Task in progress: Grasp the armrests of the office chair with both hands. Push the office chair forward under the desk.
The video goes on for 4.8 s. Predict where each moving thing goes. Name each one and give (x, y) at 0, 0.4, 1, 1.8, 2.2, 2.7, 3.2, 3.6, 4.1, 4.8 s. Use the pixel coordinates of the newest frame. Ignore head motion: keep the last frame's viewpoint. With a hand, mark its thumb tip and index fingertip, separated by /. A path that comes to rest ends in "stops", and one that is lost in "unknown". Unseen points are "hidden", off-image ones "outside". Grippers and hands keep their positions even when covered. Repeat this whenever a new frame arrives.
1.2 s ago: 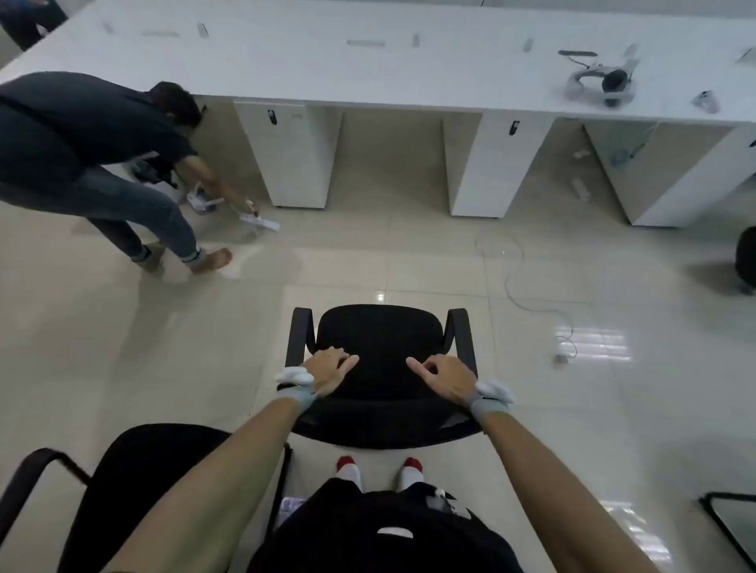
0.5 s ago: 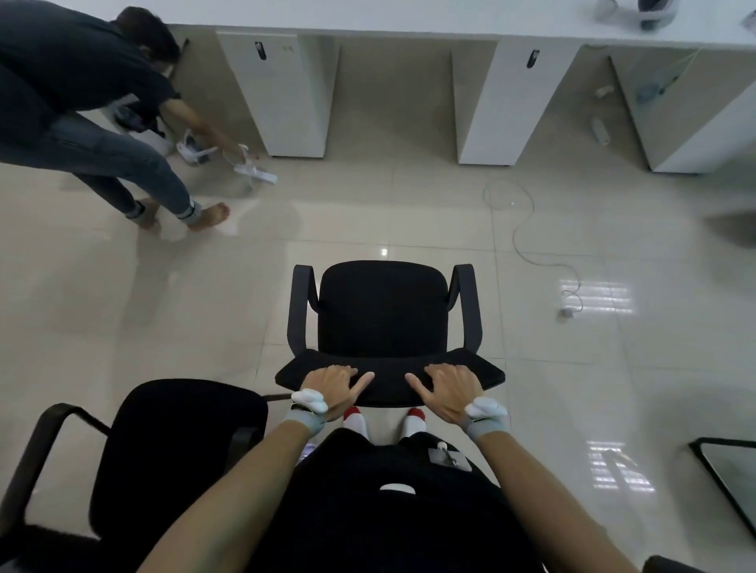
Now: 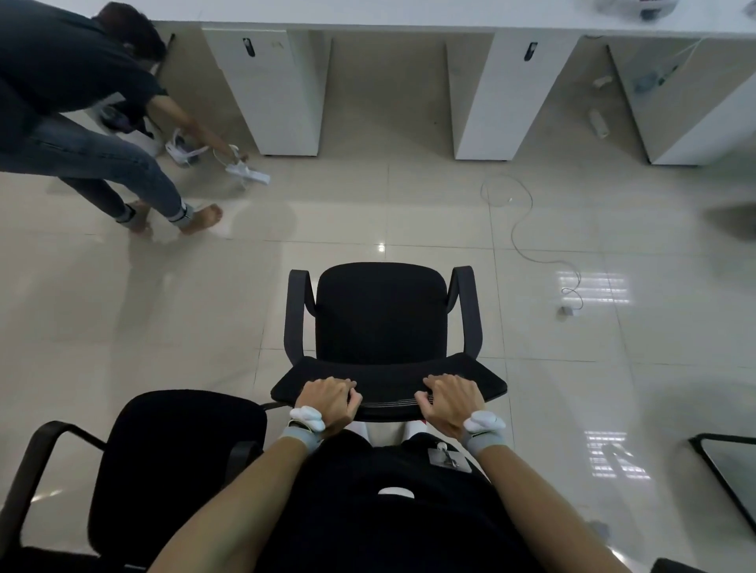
black office chair with armrests: (383, 336) (380, 313) (375, 263) (376, 189) (381, 145) (381, 100) (380, 55) (381, 27) outside outside
left hand: (353, 387)/(352, 378) (349, 359)/(348, 355) (348, 300)/(345, 303) (350, 215)/(344, 228) (355, 169)/(348, 184) (355, 120)/(347, 136) (358, 73)/(348, 89) (362, 45)/(352, 60) (370, 11)/(361, 25) outside/(363, 3)
right hand: (425, 388)/(435, 396) (419, 362)/(429, 370) (411, 303)/(420, 315) (408, 218)/(417, 230) (410, 173)/(417, 188) (405, 124)/(412, 140) (403, 75)/(410, 92) (405, 45)/(409, 60) (409, 10)/(414, 25) outside/(415, 2)

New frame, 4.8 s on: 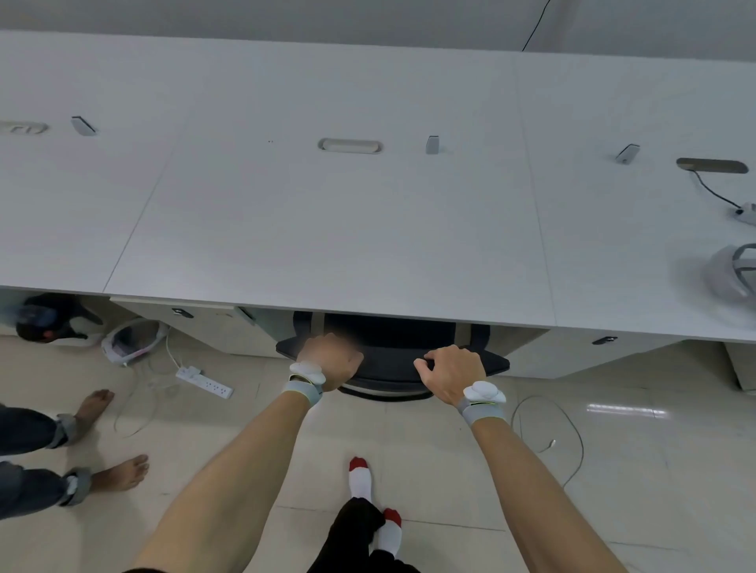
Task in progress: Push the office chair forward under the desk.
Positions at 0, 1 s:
black office chair with armrests: (391, 344) (390, 324)
left hand: (354, 346)/(339, 363) (357, 313)/(344, 330)
right hand: (421, 355)/(429, 359) (423, 322)/(429, 324)

